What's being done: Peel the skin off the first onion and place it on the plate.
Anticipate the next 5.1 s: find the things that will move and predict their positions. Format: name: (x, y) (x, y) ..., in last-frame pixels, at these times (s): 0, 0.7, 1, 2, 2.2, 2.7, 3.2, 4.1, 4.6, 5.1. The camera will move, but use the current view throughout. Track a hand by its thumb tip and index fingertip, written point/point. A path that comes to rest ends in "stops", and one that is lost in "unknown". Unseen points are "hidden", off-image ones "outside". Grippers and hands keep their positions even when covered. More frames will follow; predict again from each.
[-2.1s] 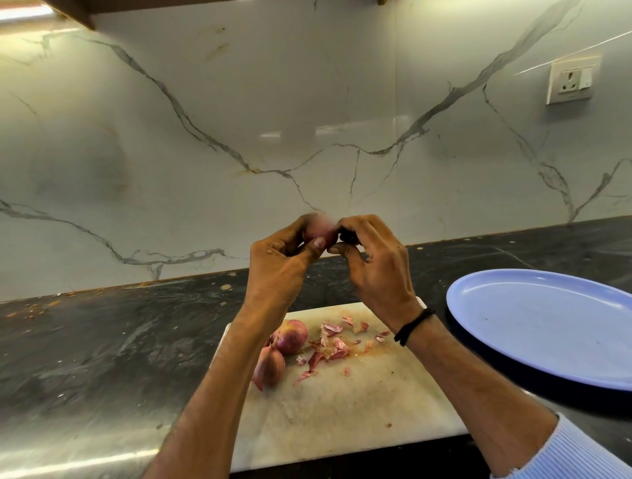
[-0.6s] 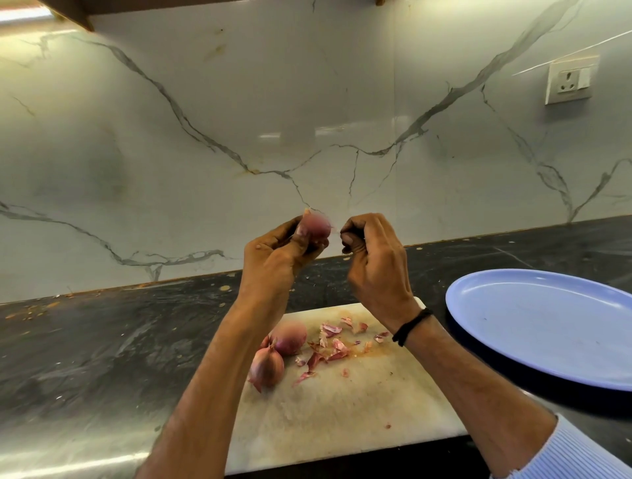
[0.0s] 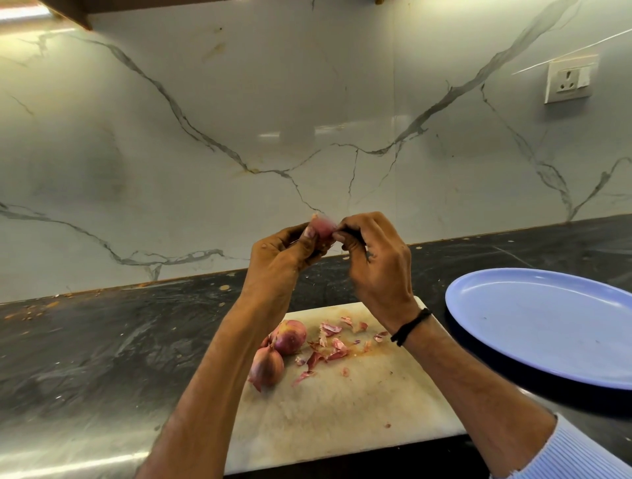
left hand: (312, 232)/(321, 221) (315, 236)/(317, 223) (319, 237)/(317, 220) (323, 237)/(315, 226) (330, 243)/(317, 229) (328, 238)/(321, 230) (326, 243)/(319, 226) (317, 239)/(313, 215) (321, 245)/(317, 217) (323, 251)/(322, 223)
right hand: (343, 231)/(344, 228) (334, 235)/(342, 223) (337, 234)/(345, 223) (334, 231)/(339, 225) (330, 234)/(339, 230) (345, 229)/(346, 223) (340, 231)/(342, 227) (326, 241)/(331, 220) (332, 232)/(332, 216) (333, 236)/(336, 224)

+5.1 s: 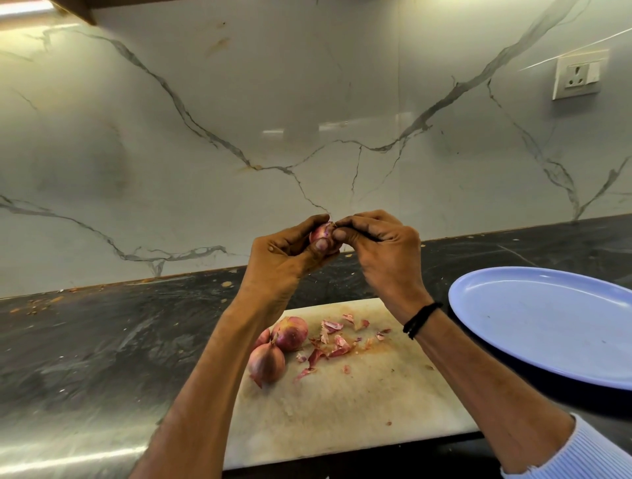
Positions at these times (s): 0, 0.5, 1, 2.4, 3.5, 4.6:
small red onion: (325, 238) (325, 233) (321, 224) (327, 230) (319, 226) (324, 227)
left hand: (325, 248)/(324, 219) (323, 241)/(325, 218) (310, 226)/(317, 212) (311, 228)/(319, 220) (296, 218)/(316, 223) (310, 229)/(315, 209)
right hand: (335, 233)/(339, 220) (344, 235)/(342, 229) (354, 232)/(355, 217) (332, 243)/(337, 219) (326, 242)/(345, 208) (332, 241)/(339, 216)

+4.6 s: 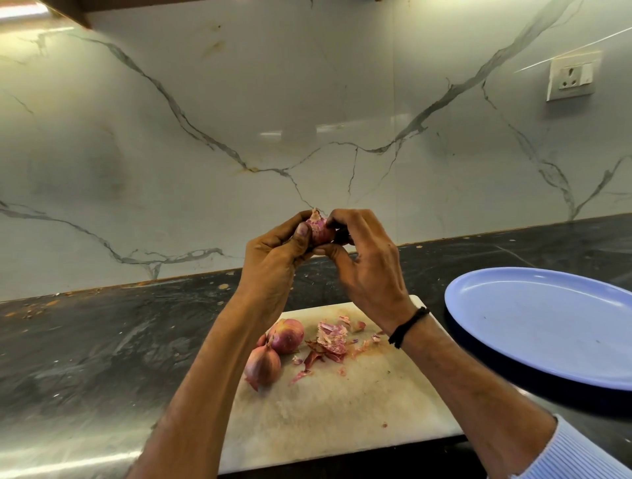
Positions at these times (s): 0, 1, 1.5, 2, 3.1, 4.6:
small red onion: (319, 229) (317, 229) (315, 231) (288, 223) (296, 228) (297, 227)
left hand: (304, 231)/(310, 211) (303, 229)/(310, 211) (300, 228)/(311, 217) (267, 226)/(278, 214) (280, 229)/(287, 213) (284, 229)/(288, 215)
right hand: (327, 243)/(333, 218) (325, 241)/(334, 224) (326, 243)/(332, 231) (296, 236)/(301, 212) (308, 243)/(310, 233) (313, 241)/(310, 229)

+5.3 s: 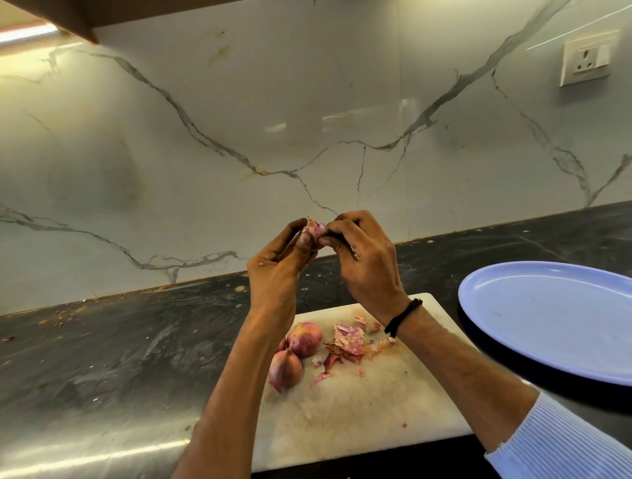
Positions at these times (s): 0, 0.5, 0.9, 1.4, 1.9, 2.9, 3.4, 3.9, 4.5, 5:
left hand: (307, 238)/(305, 223) (291, 232)/(301, 230) (294, 231)/(311, 235) (301, 234)/(313, 229) (293, 230)/(306, 229) (302, 236)/(312, 228) (300, 236)/(309, 226) (306, 237)/(312, 226) (308, 236)/(320, 227) (308, 236)/(317, 227)
right hand: (331, 236)/(330, 227) (350, 236)/(339, 219) (319, 246)/(322, 223) (324, 246)/(327, 236) (330, 234)/(340, 227) (323, 245)/(345, 206) (325, 243)/(340, 211) (328, 244)/(339, 210) (328, 244)/(336, 212) (327, 237)/(336, 213)

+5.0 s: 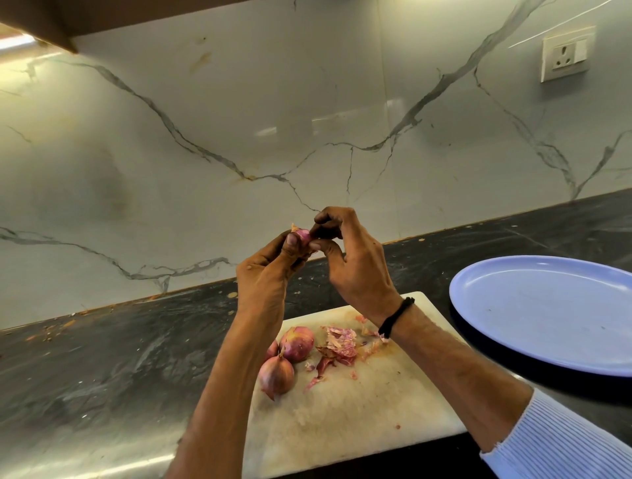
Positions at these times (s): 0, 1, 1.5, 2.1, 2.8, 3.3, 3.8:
left hand: (295, 240)/(304, 230) (274, 234)/(288, 237) (282, 239)/(290, 227) (290, 243)/(295, 231) (281, 240)/(286, 236) (286, 241)/(295, 237) (273, 237)/(285, 239)
right hand: (315, 240)/(322, 216) (317, 247)/(317, 221) (313, 251)/(315, 216) (316, 251)/(318, 218) (327, 246)/(319, 219) (322, 242)/(322, 218) (325, 251)/(318, 228)

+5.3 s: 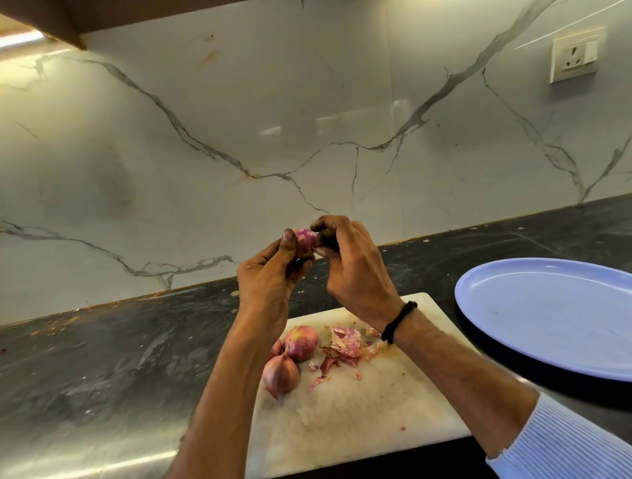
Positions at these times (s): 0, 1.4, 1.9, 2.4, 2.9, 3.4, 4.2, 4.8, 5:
left hand: (289, 236)/(299, 236) (295, 235)/(304, 245) (295, 235)/(304, 245) (291, 238)/(302, 241) (299, 243)/(305, 238) (290, 238)/(303, 237) (300, 239)/(303, 229) (311, 244)/(303, 228) (308, 240)/(306, 230)
right hand: (328, 252)/(320, 226) (326, 250)/(320, 222) (326, 250)/(321, 222) (323, 240)/(330, 211) (330, 241)/(335, 212) (346, 238)/(342, 214) (321, 235)/(336, 213) (329, 240)/(340, 215) (330, 248)/(332, 226)

